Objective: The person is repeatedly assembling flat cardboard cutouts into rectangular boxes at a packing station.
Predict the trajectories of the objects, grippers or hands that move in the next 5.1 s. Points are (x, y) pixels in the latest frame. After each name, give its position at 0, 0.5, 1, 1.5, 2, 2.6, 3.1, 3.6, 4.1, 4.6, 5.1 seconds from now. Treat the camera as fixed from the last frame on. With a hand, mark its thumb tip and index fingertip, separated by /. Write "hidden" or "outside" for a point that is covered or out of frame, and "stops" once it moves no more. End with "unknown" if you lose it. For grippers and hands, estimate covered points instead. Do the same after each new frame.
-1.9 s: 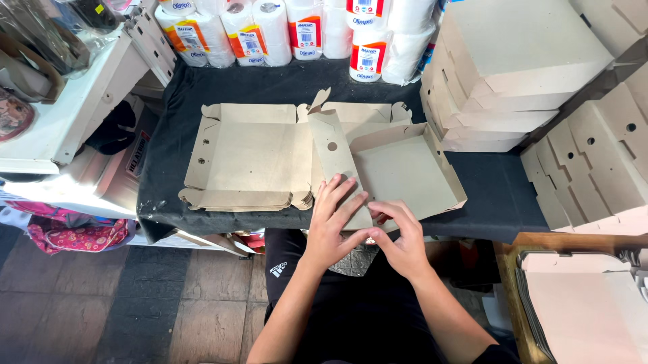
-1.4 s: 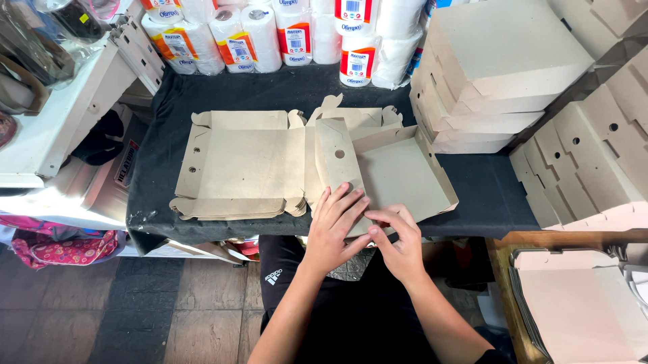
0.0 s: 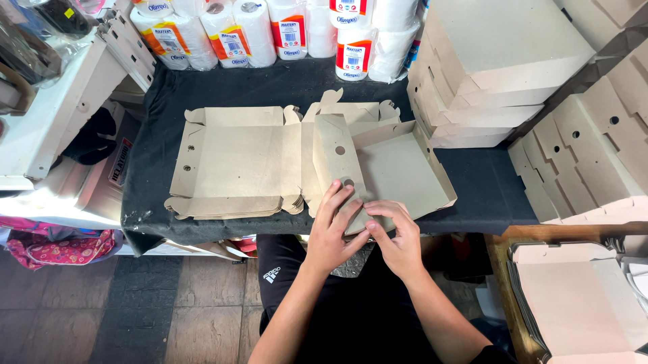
brown cardboard folding box: (369, 176) (368, 180) (369, 179) (367, 182) (366, 183) (365, 184) (364, 184) (352, 190) (341, 194) (332, 196) (333, 194)
left hand: (373, 225)/(363, 200) (380, 242)/(376, 221) (384, 257)/(382, 240) (381, 254)/(378, 235) (382, 253)/(379, 236) (381, 251)/(378, 232) (375, 251)/(372, 231) (349, 252)/(340, 232) (322, 260)/(306, 244) (290, 267)/(277, 254) (275, 266)/(266, 263)
right hand: (366, 221)/(367, 211) (370, 151)/(370, 134) (371, 106)/(365, 82) (346, 139)/(350, 104) (350, 141)/(352, 104) (351, 138)/(349, 123) (351, 132)/(350, 117) (365, 135)/(363, 125) (333, 152)/(334, 139) (311, 160)/(319, 152) (310, 156)/(315, 145)

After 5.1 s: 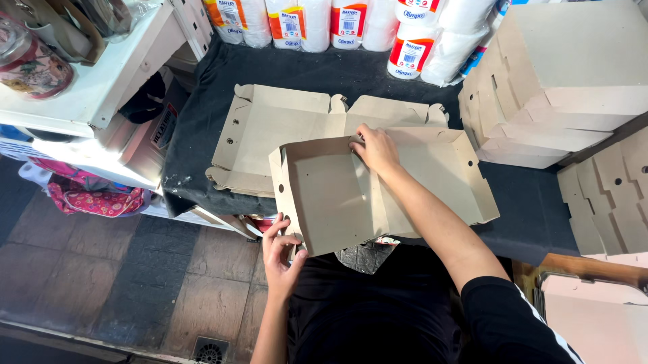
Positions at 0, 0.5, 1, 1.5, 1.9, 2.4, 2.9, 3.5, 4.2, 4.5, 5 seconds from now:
brown cardboard folding box: (373, 189) (373, 191) (375, 195) (381, 195) (380, 193) (382, 192) (382, 191) (389, 191) (390, 188) (389, 188) (405, 185)
left hand: (309, 250)/(299, 246) (302, 250)/(302, 247) (308, 256)/(299, 241) (321, 243)/(306, 233) (335, 241)/(319, 229) (342, 237)/(326, 223) (337, 234)/(322, 223) (342, 234)/(323, 218) (351, 234)/(322, 208) (349, 238)/(319, 209) (379, 240)/(365, 208)
right hand: (353, 147)/(360, 137) (356, 142)/(356, 135) (359, 143)/(353, 143) (366, 147)/(358, 152) (363, 147)/(363, 147) (368, 148)/(367, 149) (370, 141)/(367, 140) (432, 152)/(424, 146) (496, 192)/(496, 190) (518, 196)/(502, 189) (489, 210)/(487, 179)

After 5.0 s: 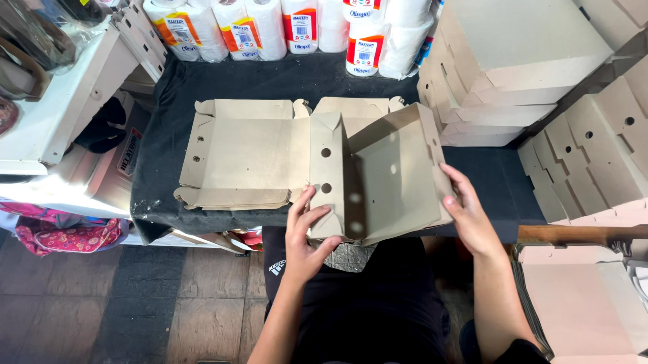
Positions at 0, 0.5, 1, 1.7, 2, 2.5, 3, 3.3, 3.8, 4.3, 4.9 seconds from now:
brown cardboard folding box: (364, 180) (378, 168) (360, 175) (316, 221) (313, 227) (302, 203) (346, 176) (425, 117) (531, 58) (544, 45) (542, 52)
left hand: (344, 237)/(327, 208) (386, 233)/(383, 200) (371, 244)/(354, 190) (273, 222)/(236, 195) (262, 229)/(251, 217) (238, 236)/(229, 217) (272, 215)/(260, 192) (337, 203)/(328, 180) (371, 208)/(371, 194) (369, 212)/(371, 199) (367, 207)/(368, 198)
right hand: (446, 194)/(443, 164) (397, 211)/(395, 172) (369, 229)/(374, 183) (331, 293)/(315, 247) (329, 300)/(305, 263) (361, 247)/(367, 214) (391, 227)/(398, 214) (453, 186)/(460, 177) (536, 84)/(539, 106) (545, 62)/(549, 68) (502, 102)/(522, 93)

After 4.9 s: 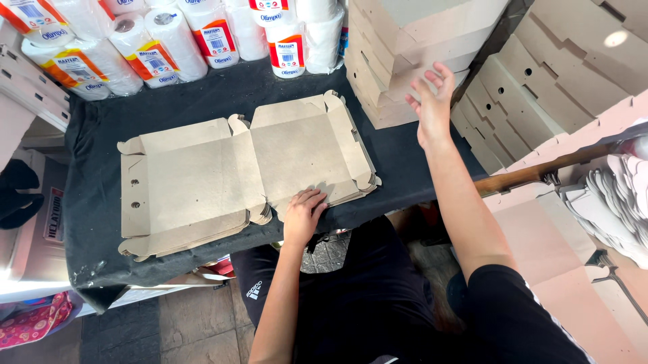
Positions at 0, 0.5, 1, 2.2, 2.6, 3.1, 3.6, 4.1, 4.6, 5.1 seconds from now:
brown cardboard folding box: (249, 170) (248, 175) (252, 190) (252, 202) (256, 210) (255, 213) (257, 211) (256, 209) (260, 207) (261, 200)
left hand: (326, 204)/(325, 195) (314, 189)/(310, 187) (315, 197)/(312, 199) (321, 214)/(322, 215) (324, 239)/(326, 239) (325, 242)/(327, 243) (328, 234)/(329, 234) (330, 230)/(330, 231) (333, 230)/(331, 233) (323, 234)/(320, 229)
right hand: (418, 76)/(433, 64) (375, 164)/(376, 149) (368, 188)/(366, 155) (361, 176)/(366, 156) (354, 148)/(357, 139) (359, 145)/(355, 144) (351, 135)/(344, 138) (344, 140)/(344, 142) (338, 146)/(334, 141) (342, 129)/(341, 132)

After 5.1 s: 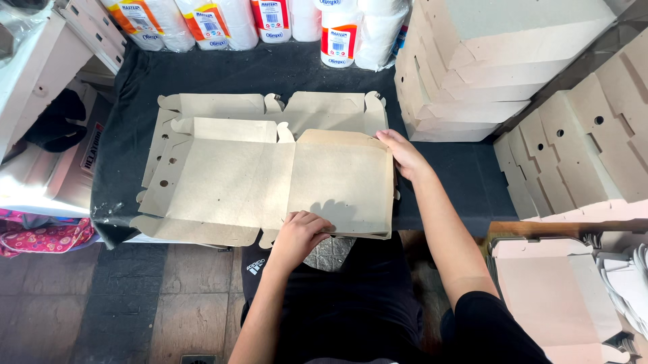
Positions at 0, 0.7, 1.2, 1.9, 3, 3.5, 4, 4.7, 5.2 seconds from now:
brown cardboard folding box: (279, 184) (284, 174) (293, 170) (304, 159) (306, 162) (306, 162) (304, 163) (308, 151) (309, 150)
left hand: (330, 235)/(328, 228) (327, 206)/(332, 202) (339, 198)/(344, 192) (299, 224)/(293, 202) (294, 196)/(294, 193) (296, 192)/(298, 191) (297, 190)/(299, 188) (314, 181)/(313, 185) (316, 179)/(311, 184)
right hand: (378, 133)/(376, 135) (336, 192)/(335, 198) (317, 208)/(317, 196) (325, 188)/(325, 181) (323, 175)/(330, 172) (316, 177)/(328, 171) (314, 188)/(319, 174) (315, 185)/(316, 188) (321, 182)/(317, 184)

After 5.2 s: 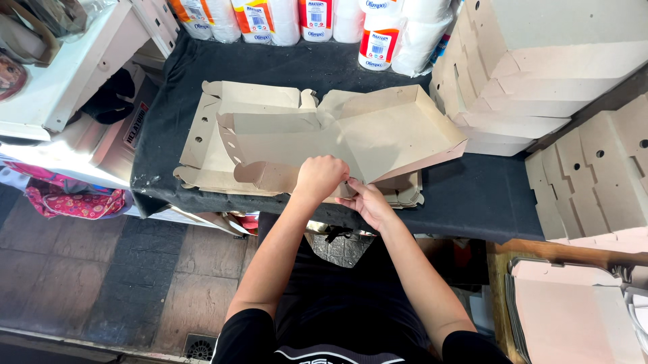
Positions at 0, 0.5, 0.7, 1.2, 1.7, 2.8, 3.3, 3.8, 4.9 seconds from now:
brown cardboard folding box: (340, 147) (334, 145) (331, 148) (315, 156) (333, 154) (346, 152) (348, 150) (345, 153) (346, 160)
left hand: (344, 175)/(339, 180) (343, 163)/(340, 164) (301, 181)/(298, 173) (287, 186)/(250, 161) (328, 198)/(302, 162) (358, 212)/(334, 167) (353, 213)/(336, 176) (350, 222)/(334, 187) (352, 234)/(341, 208)
right hand: (348, 180)/(343, 181) (353, 175)/(345, 181) (356, 180)/(343, 185) (343, 196)/(328, 202) (345, 210)/(337, 222) (356, 203)/(355, 195) (350, 198)/(351, 190) (347, 130)/(350, 111) (344, 100)/(344, 78)

